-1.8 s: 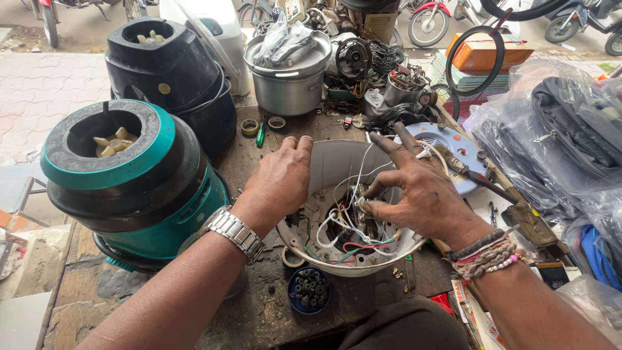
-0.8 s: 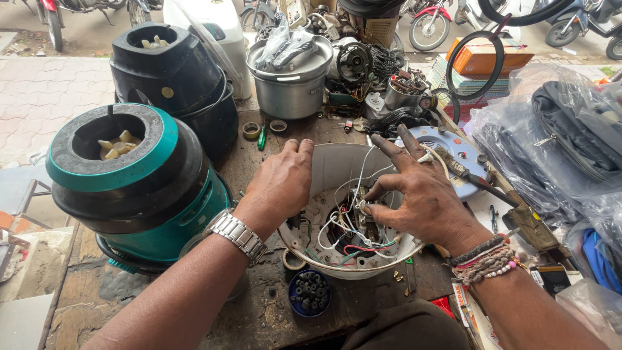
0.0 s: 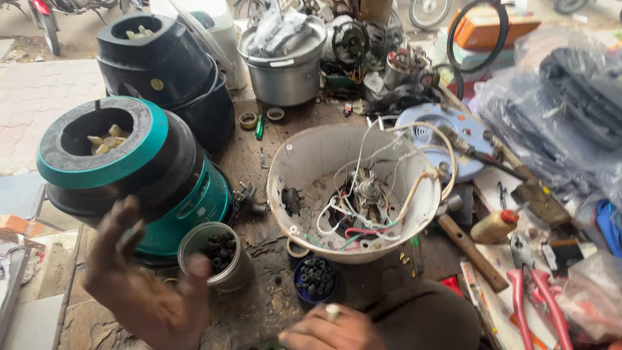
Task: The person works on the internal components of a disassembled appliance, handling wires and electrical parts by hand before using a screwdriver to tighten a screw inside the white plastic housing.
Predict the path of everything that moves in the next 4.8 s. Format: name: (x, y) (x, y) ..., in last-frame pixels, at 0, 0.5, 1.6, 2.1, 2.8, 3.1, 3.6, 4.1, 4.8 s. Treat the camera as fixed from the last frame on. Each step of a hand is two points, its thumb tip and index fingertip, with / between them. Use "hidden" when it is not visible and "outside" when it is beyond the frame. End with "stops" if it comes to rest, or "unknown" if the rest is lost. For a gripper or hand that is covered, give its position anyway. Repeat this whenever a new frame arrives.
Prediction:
small clear plastic jar of rubber parts: (215, 257) (227, 264) (247, 290) (220, 260) (234, 251) stops
handful of black rubber parts: hidden hidden (290, 271) (293, 271) (320, 290) (323, 294) (316, 290) stops
left hand: (200, 242)/(114, 217) (256, 286)/(214, 236) (244, 338)/(235, 247) (248, 278)/(190, 236) (300, 292)/(292, 268) (308, 281)/(302, 263) (282, 294)/(278, 285) (297, 298)/(292, 279) (297, 291)/(298, 269)
right hand: (296, 344)/(289, 331) (294, 315)/(291, 296) (304, 253)/(289, 244) (308, 252)/(291, 243) (329, 269)/(306, 259) (330, 271)/(313, 265) (332, 267)/(309, 257) (333, 267)/(304, 254) (333, 268)/(311, 259)

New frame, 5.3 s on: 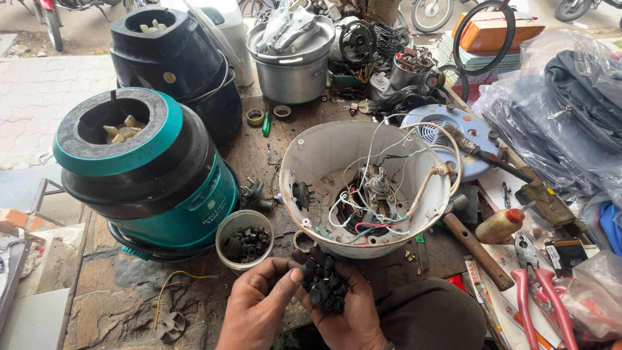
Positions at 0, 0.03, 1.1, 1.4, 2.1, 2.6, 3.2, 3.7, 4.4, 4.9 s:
white plastic appliance housing with motor and wires: (364, 189) (364, 189) (364, 189) (364, 189) (364, 189) (360, 188) (353, 183) stops
left hand: (296, 273)/(302, 270) (291, 272)/(296, 269) (188, 214)/(187, 217) (189, 214)/(188, 216) (328, 327)/(328, 310) (317, 137)/(291, 131) (301, 135)/(296, 145) stops
right hand: (341, 261)/(315, 253) (340, 261)/(312, 254) (243, 165)/(236, 181) (220, 202)/(229, 207) (335, 295)/(314, 297) (383, 255)/(380, 248) (378, 248)/(380, 238) (372, 242)/(373, 234) (373, 276)/(371, 262) (407, 250)/(397, 246)

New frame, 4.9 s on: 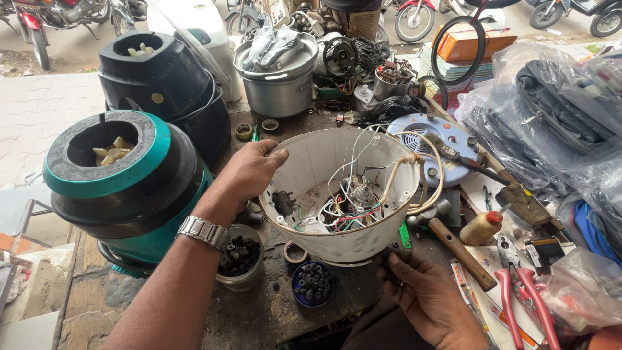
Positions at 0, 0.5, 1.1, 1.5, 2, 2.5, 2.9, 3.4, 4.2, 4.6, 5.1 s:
white plastic appliance housing with motor and wires: (339, 194) (340, 197) (339, 197) (340, 198) (339, 201) (342, 201) (344, 199) (350, 203) (347, 200) (346, 200) (346, 205)
left hand: (287, 150)/(284, 157) (287, 152)/(286, 161) (286, 153)/(284, 162) (287, 152)/(282, 153) (286, 154)/(281, 159) (287, 154)/(280, 157) (288, 154)/(280, 157) (293, 162)/(283, 165) (285, 166)/(291, 149) (284, 167)/(290, 144) (283, 171)/(287, 146)
right hand: (395, 259)/(386, 255) (384, 267)/(383, 251) (363, 262)/(371, 253) (359, 268)/(377, 265) (333, 297)/(335, 286) (335, 294)/(337, 278) (375, 292)/(366, 279) (435, 250)/(425, 236) (401, 233)/(396, 219) (389, 205)/(384, 194) (379, 187)/(371, 179)

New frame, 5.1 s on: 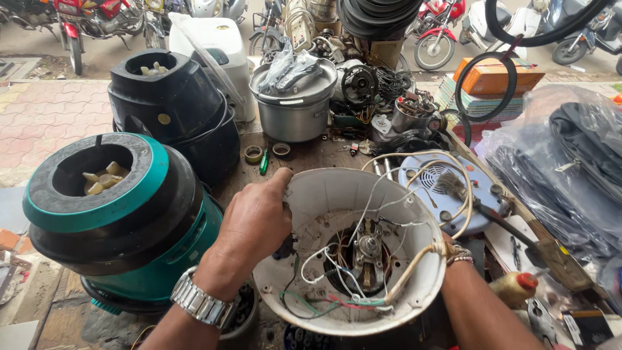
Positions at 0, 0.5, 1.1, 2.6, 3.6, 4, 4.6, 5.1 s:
right hand: (390, 224)/(381, 213) (398, 231)/(389, 220) (431, 250)/(422, 237) (386, 218)/(378, 207) (395, 221)/(387, 211) (404, 230)/(396, 220) (420, 243)/(410, 232) (426, 249)/(417, 238)

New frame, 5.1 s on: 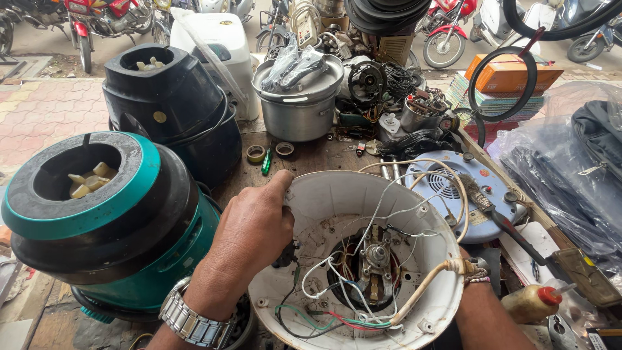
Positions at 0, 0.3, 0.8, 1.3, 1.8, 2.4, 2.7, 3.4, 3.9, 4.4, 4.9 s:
white plastic appliance housing with motor and wires: (357, 260) (356, 259) (359, 262) (361, 256) (356, 255) (358, 256) (349, 239) (350, 266) (351, 260) stops
left hand: (282, 217)/(286, 188) (281, 216)/(286, 182) (294, 213)/(293, 174) (296, 182)/(295, 182) (294, 181)/(293, 191) (294, 183)/(294, 202) (293, 170)/(287, 176) (315, 213)/(307, 168) (285, 218)/(307, 169) (284, 227)/(303, 171) (281, 224)/(301, 170)
right hand: (433, 255)/(424, 243) (439, 257)/(428, 245) (434, 223)/(422, 219) (474, 219)/(450, 201) (439, 231)/(424, 207) (441, 231)/(425, 207) (426, 210)/(410, 189) (384, 237)/(373, 211) (383, 253)/(389, 244) (380, 262)/(382, 253) (372, 264)/(379, 254)

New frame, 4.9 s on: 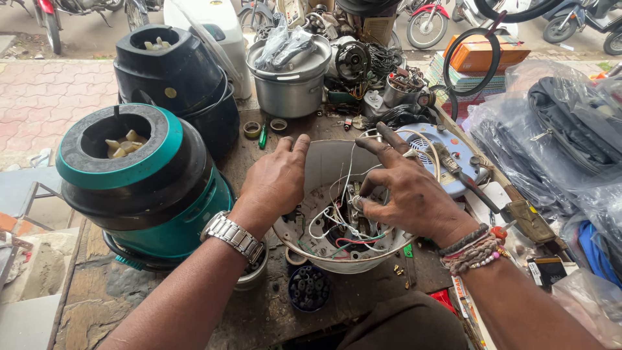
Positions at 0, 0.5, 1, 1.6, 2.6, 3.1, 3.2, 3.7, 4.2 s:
white plastic appliance housing with motor and wires: (343, 207) (354, 204) (348, 203) (366, 210) (362, 208) (364, 210) stops
left hand: (288, 180)/(303, 136) (306, 187)/(298, 131) (332, 133)/(330, 140) (317, 156)/(320, 175) (317, 161)/(319, 170) (330, 140)/(322, 165) (330, 143)/(325, 175) (318, 167)/(324, 168) (316, 172)/(324, 161)
right hand: (363, 205)/(368, 198) (378, 158)/(387, 157) (414, 174)/(435, 155) (415, 164)/(388, 175) (404, 164)/(418, 153) (377, 174)/(366, 157) (377, 180)/(368, 163) (370, 191)/(371, 182) (370, 195)/(373, 181)

